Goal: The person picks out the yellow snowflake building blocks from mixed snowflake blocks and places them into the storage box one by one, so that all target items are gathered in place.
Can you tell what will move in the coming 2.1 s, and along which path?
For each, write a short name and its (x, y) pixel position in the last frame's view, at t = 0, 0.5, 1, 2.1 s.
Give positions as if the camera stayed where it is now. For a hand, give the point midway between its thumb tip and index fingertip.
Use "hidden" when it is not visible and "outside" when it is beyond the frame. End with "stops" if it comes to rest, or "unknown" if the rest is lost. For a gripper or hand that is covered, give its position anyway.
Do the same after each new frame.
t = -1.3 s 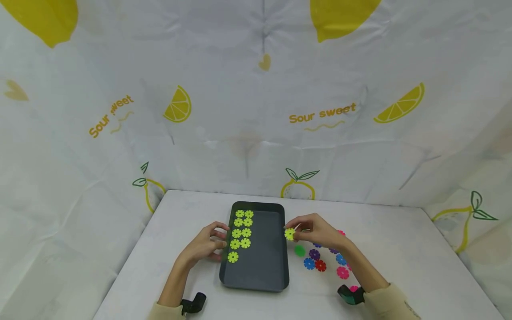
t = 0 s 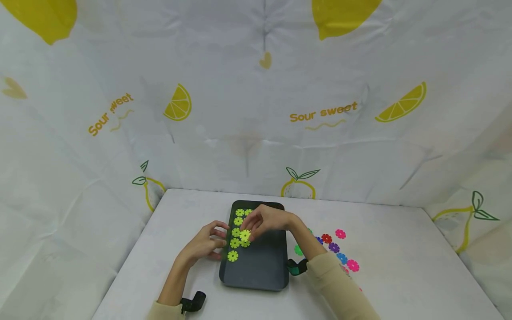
yellow snowflake block: (245, 236) (244, 248) (245, 253) (244, 257)
right hand: (251, 237) (250, 249) (251, 253) (250, 257)

